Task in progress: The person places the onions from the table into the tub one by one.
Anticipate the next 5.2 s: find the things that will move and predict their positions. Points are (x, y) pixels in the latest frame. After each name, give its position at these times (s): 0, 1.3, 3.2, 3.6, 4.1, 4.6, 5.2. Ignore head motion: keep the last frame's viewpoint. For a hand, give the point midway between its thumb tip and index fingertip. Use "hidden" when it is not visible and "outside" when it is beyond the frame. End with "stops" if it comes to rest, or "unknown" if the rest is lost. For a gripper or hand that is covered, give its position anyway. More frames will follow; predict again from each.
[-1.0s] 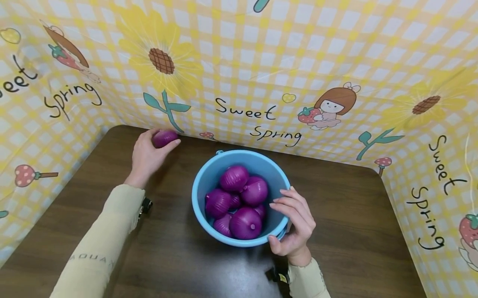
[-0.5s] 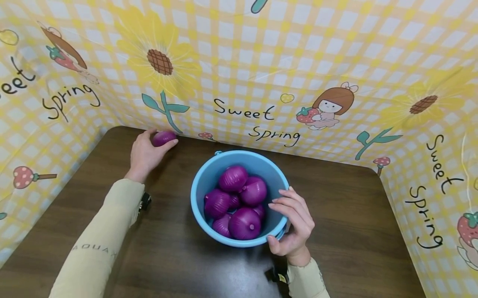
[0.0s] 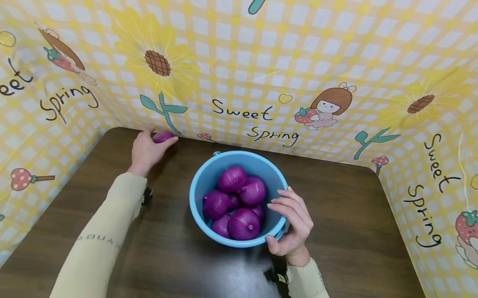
purple onion: (162, 140) (162, 139) (164, 134) (167, 133) (171, 133) (178, 134) (184, 132)
left hand: (160, 133) (155, 137) (155, 133) (158, 132) (162, 132) (170, 134) (175, 133)

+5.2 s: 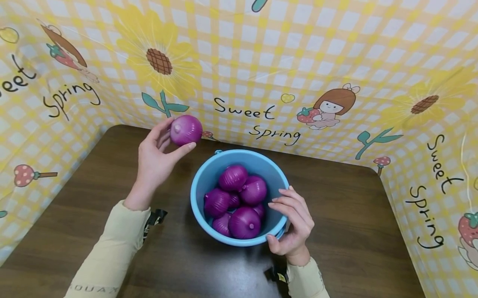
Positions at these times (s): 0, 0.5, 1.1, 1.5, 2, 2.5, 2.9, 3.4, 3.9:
purple onion: (186, 131) (192, 134) (201, 140) (209, 148) (216, 155) (221, 167) (224, 176) (229, 187) hidden
left hand: (176, 131) (183, 134) (191, 142) (198, 150) (205, 157) (211, 169) (214, 178) (219, 188) unknown

